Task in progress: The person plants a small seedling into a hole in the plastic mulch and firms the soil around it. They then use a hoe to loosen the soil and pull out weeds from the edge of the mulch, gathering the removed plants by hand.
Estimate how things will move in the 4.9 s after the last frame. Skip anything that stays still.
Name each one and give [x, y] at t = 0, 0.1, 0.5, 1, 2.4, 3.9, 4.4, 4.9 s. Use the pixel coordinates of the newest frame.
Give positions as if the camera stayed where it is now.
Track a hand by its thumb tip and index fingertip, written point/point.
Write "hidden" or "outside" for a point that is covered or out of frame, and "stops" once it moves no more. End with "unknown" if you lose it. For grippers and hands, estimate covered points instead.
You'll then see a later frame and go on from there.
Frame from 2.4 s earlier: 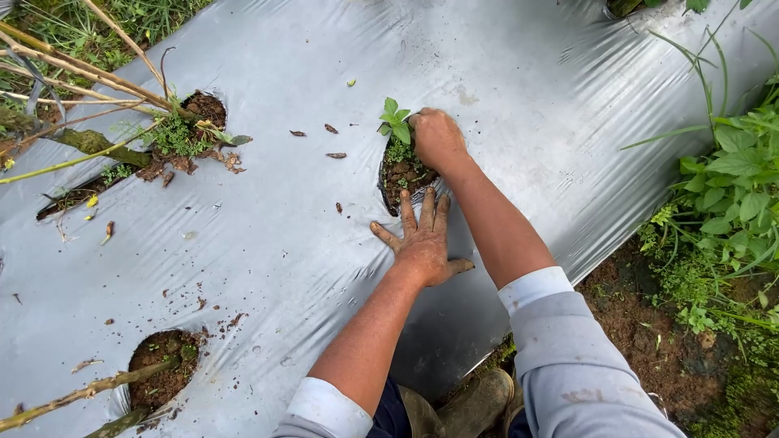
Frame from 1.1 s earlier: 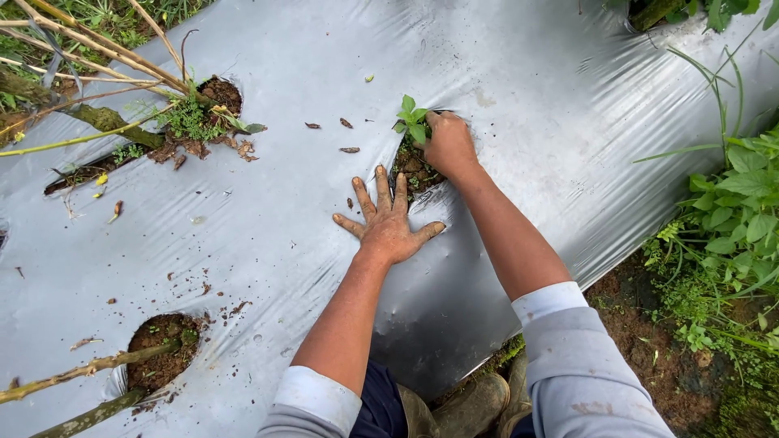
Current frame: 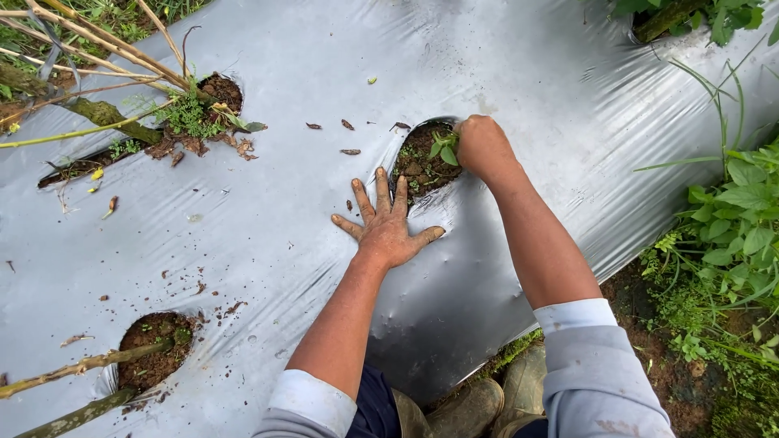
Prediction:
small green seedling with weed bits: [446, 147] [435, 131] [415, 130] [388, 143] [416, 125] [425, 132] [416, 164] [408, 183]
left hand: [441, 228]/[402, 178] [442, 229]/[403, 178] [443, 230]/[403, 179] [444, 230]/[403, 178] [444, 230]/[404, 179] [424, 247]/[407, 206] stops
right hand: [469, 145]/[465, 143] [439, 148]/[442, 134] [444, 136]/[442, 136] [400, 154]/[403, 146] [439, 138]/[437, 130] [427, 151]/[433, 140] [423, 177]/[427, 164] [422, 182]/[414, 174]

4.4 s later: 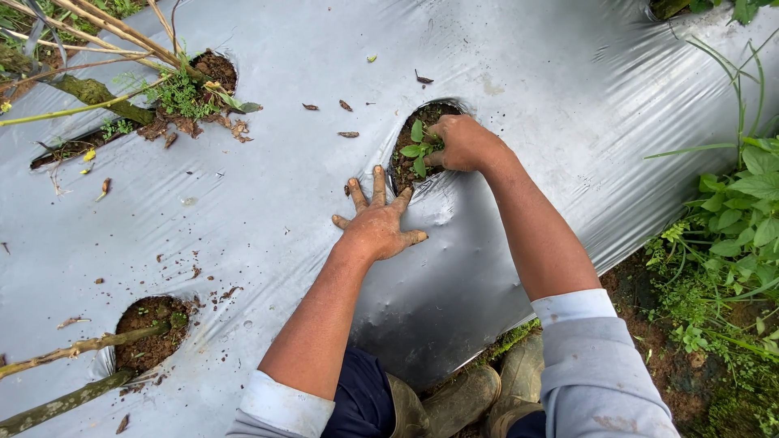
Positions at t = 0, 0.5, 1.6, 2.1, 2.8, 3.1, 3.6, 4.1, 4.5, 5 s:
small green seedling with weed bits: [419, 148] [410, 169] [414, 132] [412, 128] [444, 107] [437, 119] [416, 129] [414, 133] [443, 145] [462, 96]
right hand: [426, 163]/[430, 149] [424, 168]/[416, 159] [419, 143]/[421, 136] [433, 131]/[423, 125] [447, 118]/[446, 112] [457, 129]/[445, 116] [439, 127]/[425, 116] [430, 138]/[422, 134] [452, 161]/[440, 143] [447, 109]/[447, 101]

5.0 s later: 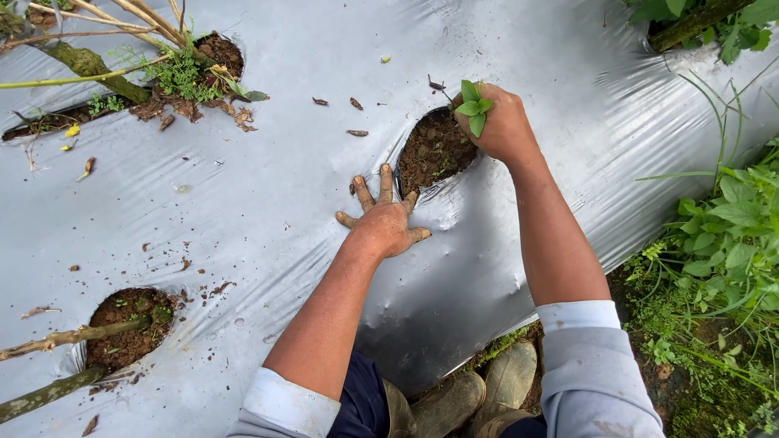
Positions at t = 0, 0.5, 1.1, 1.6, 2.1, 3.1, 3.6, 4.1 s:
small green seedling with weed bits: [473, 107] [442, 157] [434, 156] [476, 117] [443, 129] [482, 104] [431, 156] [444, 133]
right hand: [458, 118]/[459, 110] [459, 162]/[453, 158] [446, 150]/[437, 147] [465, 123]/[463, 112] [462, 132]/[458, 129] [455, 114]/[467, 104] [421, 168]/[425, 156] [446, 130]/[440, 128]

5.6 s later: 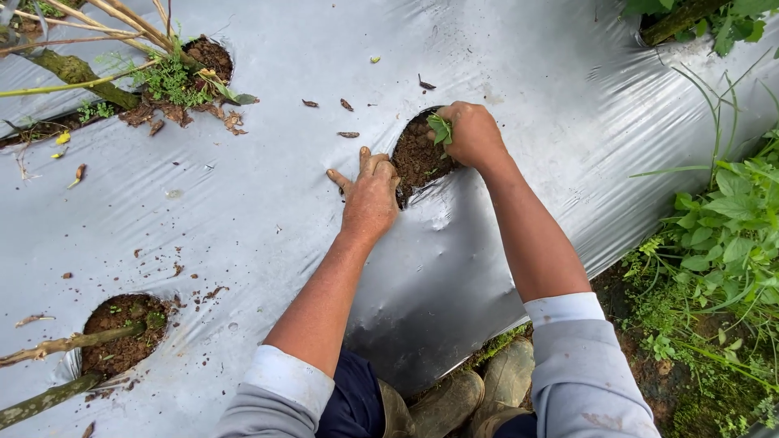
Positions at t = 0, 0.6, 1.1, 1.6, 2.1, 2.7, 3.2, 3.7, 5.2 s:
small green seedling with weed bits: [441, 129] [429, 124] [463, 105] [417, 126] [483, 113] [254, 292] outside hidden hidden
left hand: [397, 179]/[394, 182] [396, 178]/[392, 181] [396, 177]/[392, 180] [396, 179]/[392, 181] [399, 168]/[397, 170] [245, 266]/[247, 261] outside outside [457, 423]/[456, 385]
right hand: [445, 138]/[435, 128] [430, 139]/[431, 131] [456, 114]/[461, 110] [441, 130]/[429, 129] [456, 117]/[466, 118] [203, 352]/[214, 314] outside outside outside

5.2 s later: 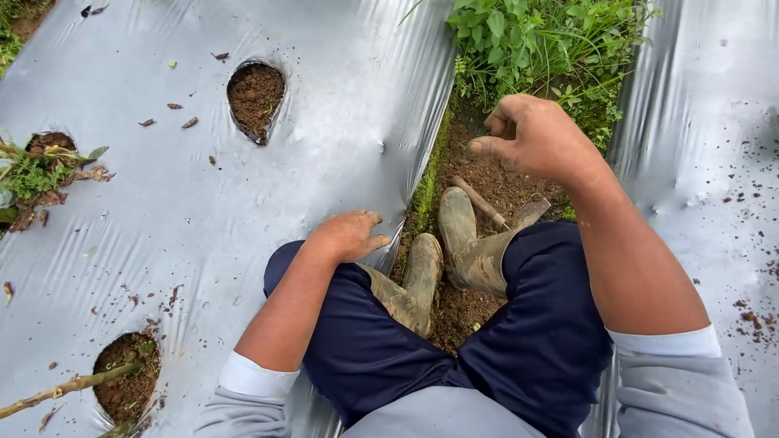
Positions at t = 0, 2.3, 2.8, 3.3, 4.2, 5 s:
small wooden-handled hoe: [499, 219] [492, 163] [497, 165] [521, 180] stops
right hand: [474, 147]/[499, 142] [558, 134]/[546, 138] [553, 142]/[541, 143] [690, 152]/[701, 133] [752, 305]/outside outside

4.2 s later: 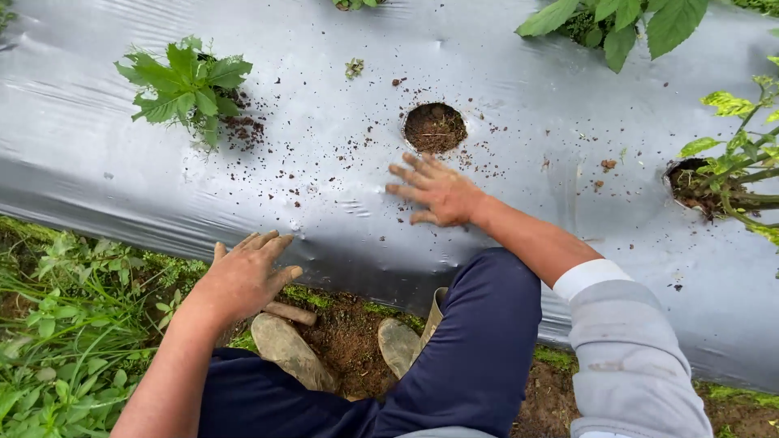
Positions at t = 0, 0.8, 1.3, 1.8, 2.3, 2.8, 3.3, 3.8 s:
small clump of weeds and soil: [354, 68] [354, 68] [354, 68] [354, 68] [354, 68] [351, 65] [357, 36] [268, 140]
left hand: [303, 267]/[293, 239] [315, 216]/[310, 188] [323, 216]/[313, 187] [319, 215]/[312, 185] [325, 207]/[318, 176] [341, 210]/[327, 173] [323, 223]/[316, 188] [268, 228]/[259, 197]
right hand: [408, 224]/[384, 185] [422, 149]/[424, 132] [432, 124]/[451, 99] [447, 114]/[453, 114] [457, 97]/[460, 97] [353, 70]/[355, 58] [354, 29]/[357, 35] [264, 148]/[261, 140]

